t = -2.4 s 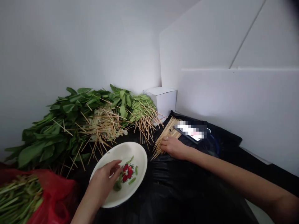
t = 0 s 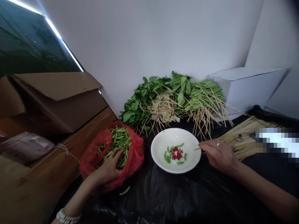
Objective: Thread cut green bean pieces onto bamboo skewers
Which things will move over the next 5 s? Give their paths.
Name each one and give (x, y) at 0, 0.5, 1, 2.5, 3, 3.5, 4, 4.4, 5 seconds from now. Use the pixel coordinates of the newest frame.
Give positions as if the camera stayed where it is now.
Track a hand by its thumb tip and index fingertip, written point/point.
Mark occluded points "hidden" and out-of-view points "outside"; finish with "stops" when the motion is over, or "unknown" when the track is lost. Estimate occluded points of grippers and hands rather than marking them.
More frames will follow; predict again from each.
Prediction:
bamboo skewer: (200, 148) (197, 149) (197, 149) (207, 141) (193, 138) (180, 129) (185, 127) (185, 127) (179, 133)
handful of cut green beans: hidden hidden (116, 154) (176, 153) stops
long green bean piece: (125, 192) (125, 192) (125, 192) (125, 192) (125, 192) (141, 164) hidden hidden hidden
left hand: (126, 169)/(124, 149) (128, 167)/(126, 149) (123, 161)/(125, 148) (167, 137)/(168, 133) (148, 171)/(145, 175) (144, 170)/(143, 173) (179, 146)/(183, 146) (177, 144)/(181, 145) (166, 134)/(168, 132)
right hand: (206, 150)/(198, 147) (203, 150)/(196, 146) (203, 150)/(196, 146) (214, 150)/(208, 145) (199, 140)/(190, 135) (185, 131)/(181, 132) (190, 131)/(185, 127) (191, 132)/(185, 126) (187, 136)/(181, 131)

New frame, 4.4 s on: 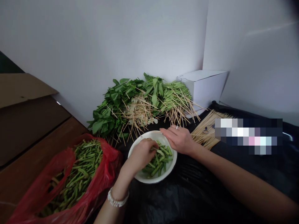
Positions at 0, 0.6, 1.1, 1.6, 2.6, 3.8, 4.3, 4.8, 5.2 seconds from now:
bamboo skewer: (160, 131) (155, 138) (154, 141) (154, 140) (155, 146) (158, 136) (156, 138) (156, 139) (156, 141)
pale green bean piece: hidden (139, 140) (143, 141) (145, 140) (153, 144) (156, 136) (155, 139) (154, 139) (154, 141)
left hand: (155, 150)/(159, 150) (141, 142)/(143, 140) (144, 144)/(144, 141) (145, 143)/(144, 139) (152, 150)/(152, 146) (144, 142)/(143, 139) (138, 140)/(139, 138) (139, 141)/(138, 138) (141, 143)/(139, 139)
right hand: (166, 135)/(160, 130) (163, 141)/(156, 136) (163, 143)/(155, 138) (162, 142)/(155, 138) (159, 148)/(155, 145) (162, 140)/(159, 137) (163, 140)/(157, 138) stops

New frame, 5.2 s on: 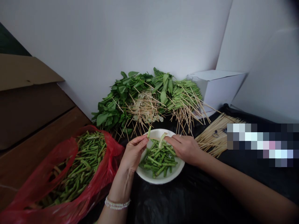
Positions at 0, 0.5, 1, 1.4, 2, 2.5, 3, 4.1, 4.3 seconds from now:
green bean piece: (149, 133) (158, 140) (161, 133) (161, 134) (160, 137) stops
left hand: (149, 140)/(147, 136) (157, 145)/(156, 142) (148, 155)/(152, 155) (155, 153)/(157, 153) (143, 136)/(144, 133) (147, 139)/(146, 134) (147, 139)/(145, 132) (150, 141)/(149, 136) (148, 139)/(147, 136)
right hand: (173, 142)/(165, 139) (168, 147)/(163, 143) (172, 139)/(166, 136) (172, 141)/(166, 137) stops

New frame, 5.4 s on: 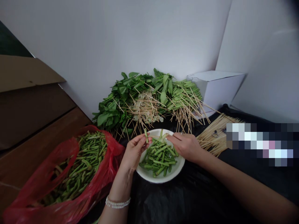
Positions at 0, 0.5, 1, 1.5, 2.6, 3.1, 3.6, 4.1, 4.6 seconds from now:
bamboo skewer: (165, 138) (165, 138) (165, 139) (165, 139) (169, 131) (170, 130) (166, 137) stops
pale green bean piece: (164, 138) (163, 138) (164, 139) (163, 139) (167, 131) (168, 130) (164, 137) stops
green bean piece: (161, 135) (161, 135) (161, 135) (161, 135) (164, 128) (166, 127) (161, 134) stops
green bean piece: (146, 136) (146, 136) (147, 137) (148, 136) (162, 129) (163, 128) (159, 135) stops
green bean piece: hidden hidden hidden hidden hidden (153, 136) (147, 135) stops
left hand: (147, 137)/(149, 134) (147, 138)/(149, 134) (149, 139)/(150, 136) (149, 140)/(149, 138) (162, 160)/(177, 160) (156, 143)/(155, 139) (148, 138)/(145, 134) (146, 138)/(145, 133) (146, 137)/(145, 132)
right hand: (171, 141)/(166, 137) (172, 141)/(166, 137) (173, 142)/(166, 138) (173, 142)/(165, 138) (175, 134)/(169, 132) (175, 135)/(170, 131) (173, 140)/(166, 137) stops

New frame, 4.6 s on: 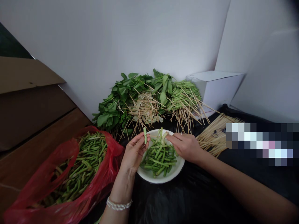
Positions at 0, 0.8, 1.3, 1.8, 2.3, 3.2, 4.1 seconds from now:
bamboo skewer: (165, 138) (165, 138) (165, 139) (165, 140) (170, 132) (168, 134) (170, 132)
pale green bean piece: (164, 138) (163, 138) (163, 139) (163, 141) (168, 132) (167, 134) (168, 131)
green bean piece: (161, 134) (161, 136) (161, 136) (161, 137) (167, 129) (164, 131) (167, 129)
green bean piece: (159, 136) (159, 137) (158, 138) (159, 139) (165, 130) (162, 133) (165, 129)
green bean piece: (145, 136) (147, 136) (150, 137) (151, 138) (162, 129) (160, 132) (162, 129)
left hand: (146, 137)/(145, 133) (148, 139)/(147, 136) (151, 140)/(150, 139) (152, 140)/(151, 140) (167, 163)/(166, 152) (154, 152)/(159, 152) (153, 142)/(151, 139)

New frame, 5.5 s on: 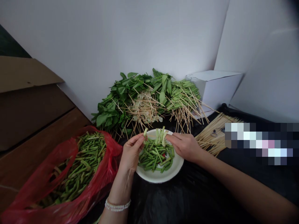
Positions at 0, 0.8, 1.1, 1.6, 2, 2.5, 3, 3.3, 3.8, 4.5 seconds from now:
bamboo skewer: (165, 137) (166, 136) (168, 133) (168, 133) (170, 131) (166, 137) (165, 137) (166, 134) (167, 135) (165, 137)
pale green bean piece: (164, 138) (164, 136) (167, 133) (166, 133) (168, 131) (165, 137) (164, 137) (165, 134) (166, 135) (164, 137)
green bean piece: (162, 135) (163, 133) (164, 130) (164, 131) (166, 128) (162, 134) (162, 135) (163, 132) (163, 132) (162, 135)
green bean piece: (159, 136) (160, 134) (162, 131) (162, 132) (164, 128) (161, 135) (160, 136) (161, 132) (161, 133) (160, 136)
green bean piece: (157, 136) (158, 134) (160, 131) (160, 131) (161, 127) (158, 135) (157, 135) (159, 132) (159, 133) (157, 136)
green bean piece: (145, 133) (156, 134) (158, 130) (158, 131) (159, 127) (156, 135) (155, 136) (156, 132) (157, 133) (155, 136)
green bean piece: hidden hidden hidden hidden (161, 149) (144, 136) (144, 135) (145, 209) hidden hidden
left hand: (145, 137)/(144, 134) (155, 141)/(152, 138) (166, 158)/(169, 157) (164, 166)/(168, 164) (161, 151)/(162, 149) (145, 137)/(145, 135) (144, 137)/(142, 134) (144, 151)/(150, 157) (158, 155)/(161, 155) (146, 139)/(145, 134)
right hand: (171, 140)/(166, 138) (171, 138)/(167, 137) (172, 135)/(168, 135) (172, 136)/(168, 135) (174, 134)/(169, 132) (170, 139)/(166, 138) (170, 140)/(166, 138) (171, 138)/(167, 136) (171, 137)/(167, 136) (171, 140)/(165, 139)

